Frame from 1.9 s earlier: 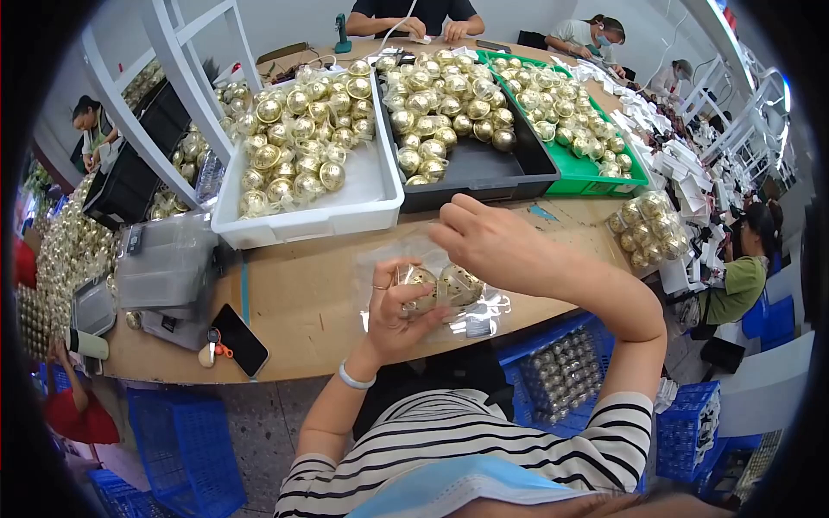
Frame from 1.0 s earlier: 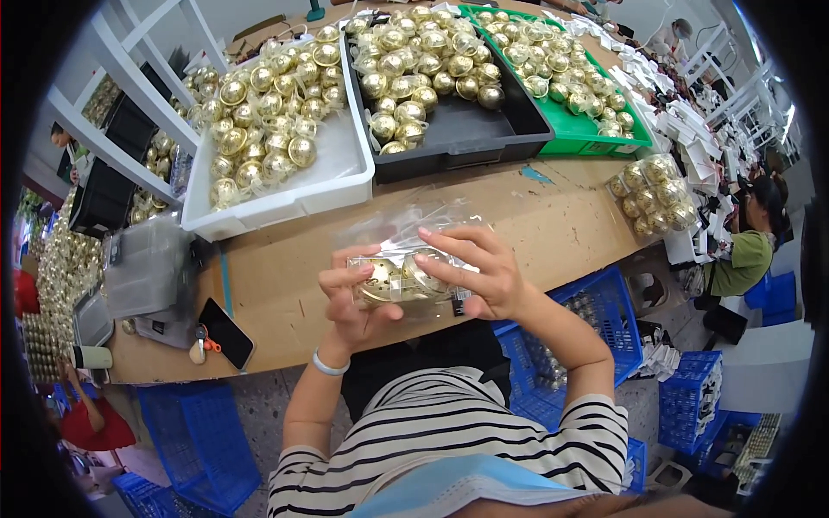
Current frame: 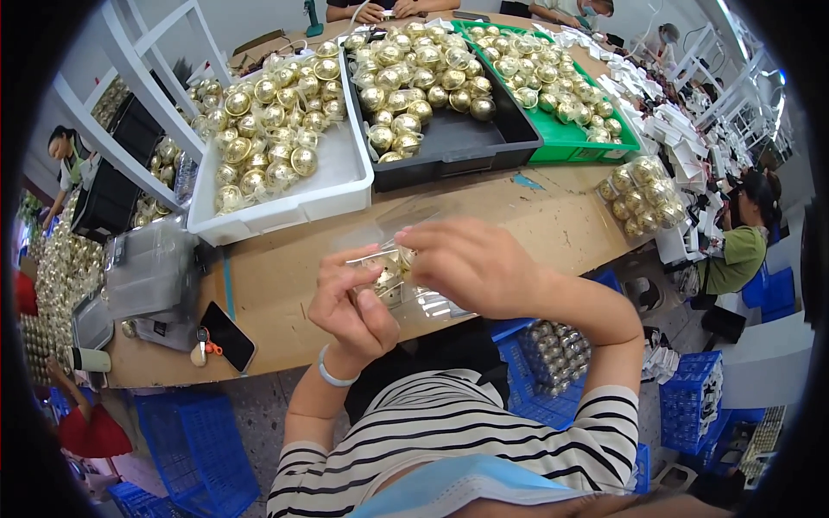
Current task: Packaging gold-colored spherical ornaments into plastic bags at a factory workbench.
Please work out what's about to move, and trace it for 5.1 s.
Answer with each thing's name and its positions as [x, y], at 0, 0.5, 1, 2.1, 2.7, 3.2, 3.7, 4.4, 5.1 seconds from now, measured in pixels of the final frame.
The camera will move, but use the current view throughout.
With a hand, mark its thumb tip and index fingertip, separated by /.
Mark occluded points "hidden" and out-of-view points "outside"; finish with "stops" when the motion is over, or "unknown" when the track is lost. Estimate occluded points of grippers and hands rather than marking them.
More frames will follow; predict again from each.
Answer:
clear plastic box of gold ornaments: [392, 269] [371, 245] [434, 241] [675, 182] stops
clear plastic box with black label: hidden hidden hidden [423, 270] [413, 263] [418, 284] [410, 277] [392, 273] [372, 258]
left hand: [368, 286]/[352, 266] [384, 288]/[386, 304] [403, 288]/[395, 289] [390, 262]/[374, 213] [366, 225]/[362, 223] [423, 310]/[413, 258] [425, 282]/[384, 238] [363, 295]/[353, 279] [352, 278]/[337, 275]
right hand: [418, 278]/[421, 261] [424, 266]/[424, 258] [441, 242]/[435, 206] [687, 199]/[706, 204] [465, 239]/[462, 226] [469, 280]/[471, 273] [452, 269]/[474, 234] [397, 292]/[428, 285] [391, 249]/[375, 196]

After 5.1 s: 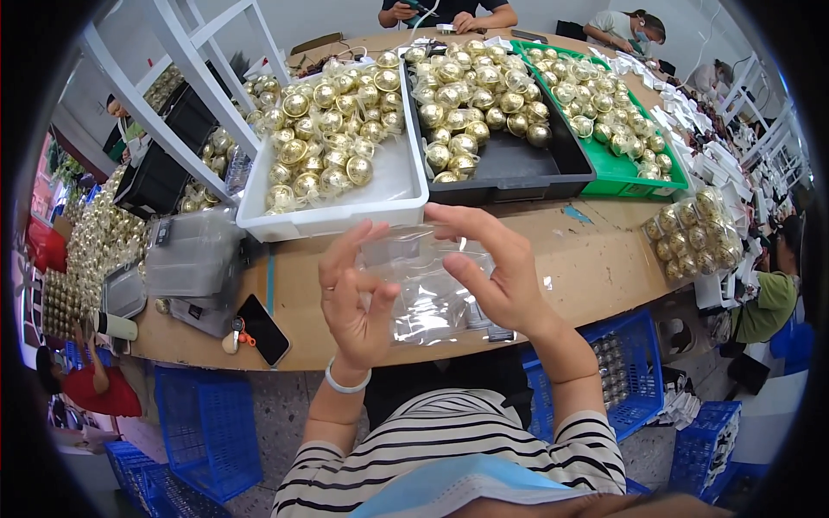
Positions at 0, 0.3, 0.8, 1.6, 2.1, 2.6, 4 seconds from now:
clear plastic box with black label: [421, 278] [428, 299] [434, 296] [417, 304] [390, 263] [401, 258] [453, 290]
gold ball ornament: [359, 170] [359, 170] [359, 170] [359, 170] [359, 170] [359, 170] [381, 146]
left hand: [401, 299]/[385, 293] [411, 308]/[390, 295] [406, 304]/[403, 288] [429, 381]/[351, 315] [440, 320]/[420, 337] [450, 319]/[414, 333] [444, 321]/[413, 271]
right hand: [442, 275]/[432, 221] [439, 303]/[435, 272] [453, 293]/[458, 286] [456, 313]/[452, 297] [458, 300]/[455, 289] [455, 280]/[466, 226] [387, 152]/[384, 134]

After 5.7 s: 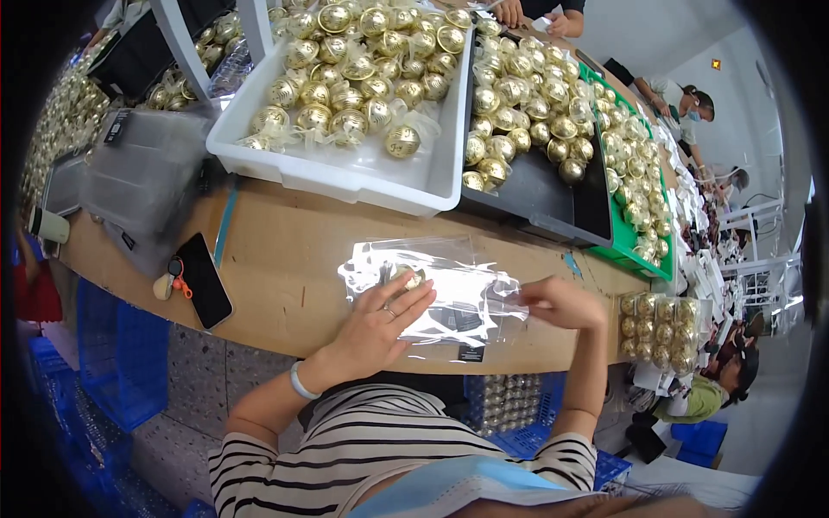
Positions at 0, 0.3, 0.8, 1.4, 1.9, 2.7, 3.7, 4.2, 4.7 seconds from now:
gold ball ornament: [402, 141] [469, 188] [568, 270] [556, 293] [456, 324] [403, 304] [403, 303] [409, 316] [401, 308]
gold ball ornament: hidden hidden [498, 172] [498, 172] [498, 172] [498, 172] [559, 266] [500, 311] [440, 282]
left hand: [408, 343]/[434, 296] [412, 340]/[438, 295] [408, 339]/[434, 296] [406, 336]/[428, 290] [400, 337]/[422, 284] [405, 340]/[438, 301] [409, 333]/[431, 293] [411, 334]/[440, 290] [406, 332]/[454, 306]
right hand: [512, 307]/[496, 288] [384, 155]/[422, 148] [590, 270]/[565, 233] [535, 298]/[565, 278] [462, 343]/[454, 302] [553, 222]/[553, 214] [532, 274]/[566, 247] [503, 331]/[514, 291] [449, 302]/[454, 270]

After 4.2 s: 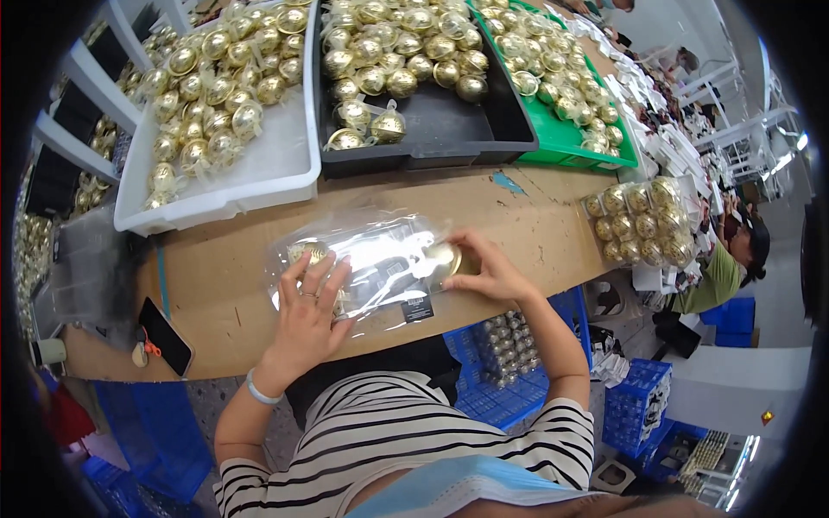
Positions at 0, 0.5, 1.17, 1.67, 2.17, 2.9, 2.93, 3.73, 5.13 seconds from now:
gold ball ornament: [438, 260] [364, 255] [347, 247] [346, 251] [346, 245] [337, 251] [337, 252] [343, 248] [345, 249]
gold ball ornament: [387, 127] [387, 127] [387, 127] [517, 160] [405, 268] hidden hidden hidden [359, 288]
gold ball ornament: hidden hidden [527, 83] [527, 83] [527, 83] [527, 83] [526, 83] [472, 215] [456, 209]
left hand: [350, 317]/[352, 265] [346, 317]/[372, 275] [349, 318]/[368, 270] [350, 317]/[366, 270] [351, 313]/[359, 255] [351, 318]/[372, 284] [350, 318]/[371, 284] [354, 314]/[379, 273] [370, 307]/[376, 243]
right hand: [448, 281]/[447, 234] [379, 271]/[374, 237] [399, 111]/[429, 109] [542, 153]/[500, 138] [421, 275]/[401, 239] [525, 98]/[526, 70] [517, 101]/[518, 71] [476, 236]/[480, 202] [497, 254]/[503, 222]

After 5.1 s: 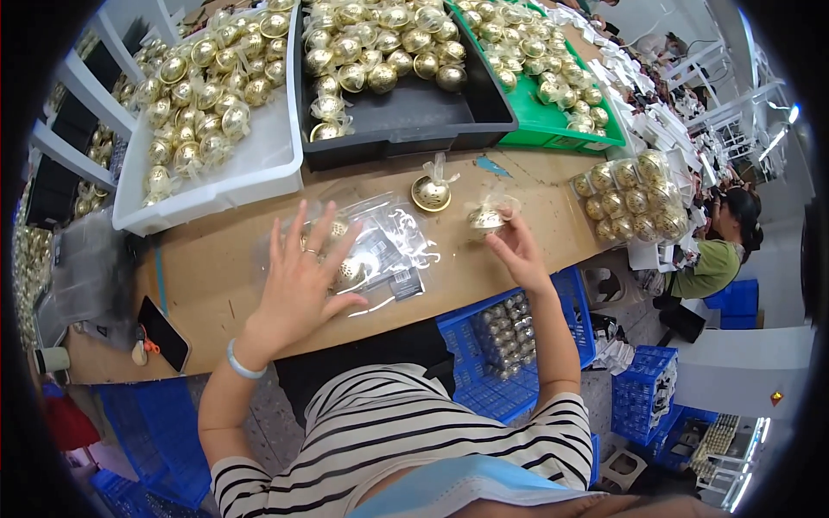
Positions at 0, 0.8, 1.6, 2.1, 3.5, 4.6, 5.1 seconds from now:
clear plastic box with black label: [347, 253] [344, 253] [342, 252] [342, 253] [335, 275] [338, 290] [325, 292]
gold ball ornament: [430, 193] [430, 193] [468, 210] [443, 202] [318, 326] hidden hidden
gold ball ornament: [486, 221] [376, 226] [375, 227] [374, 227] [307, 274] [312, 290] [316, 296]
left hand: [359, 292]/[361, 226] [354, 304]/[380, 264] [350, 305]/[378, 264] [352, 300]/[377, 251] [343, 317]/[305, 274] [349, 326]/[294, 297] [295, 291]/[254, 260]
right hand: [488, 237]/[493, 206] [391, 241]/[391, 215] [473, 232]/[490, 194] [444, 227]/[455, 190] [365, 298]/[341, 249] [381, 297]/[355, 274] [344, 319]/[324, 269]

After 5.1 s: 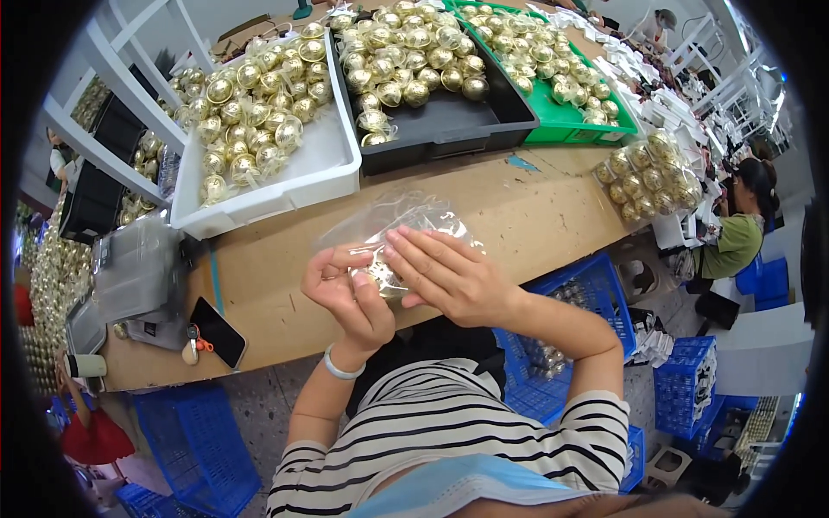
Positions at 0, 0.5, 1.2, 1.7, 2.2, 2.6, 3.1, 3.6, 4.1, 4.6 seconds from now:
clear plastic box with black label: [389, 269] [391, 268] [353, 224] [425, 278] [654, 140] [689, 159] stops
gold ball ornament: [381, 273] [379, 272] [355, 255] [409, 281] hidden hidden hidden hidden hidden hidden
flat clear plastic box with black label: hidden hidden hidden hidden [425, 256] [425, 256] [390, 221] [409, 258] [400, 255] [401, 246]
left hand: [360, 272]/[325, 243] [369, 281]/[351, 263] [367, 281]/[376, 297] [389, 282]/[380, 279] [446, 236]/[430, 179] [381, 246]/[364, 208] [356, 192]/[351, 190] [416, 285]/[420, 247] [425, 271]/[412, 219] [366, 254]/[351, 174]
right hand: [405, 295]/[388, 246] [417, 278]/[420, 263] [414, 258]/[418, 247] [443, 265]/[412, 244] [696, 165]/[687, 152] [721, 186]/[725, 197] [442, 214]/[440, 190] [452, 297]/[439, 280] [433, 236]/[448, 194] [420, 276]/[443, 192]

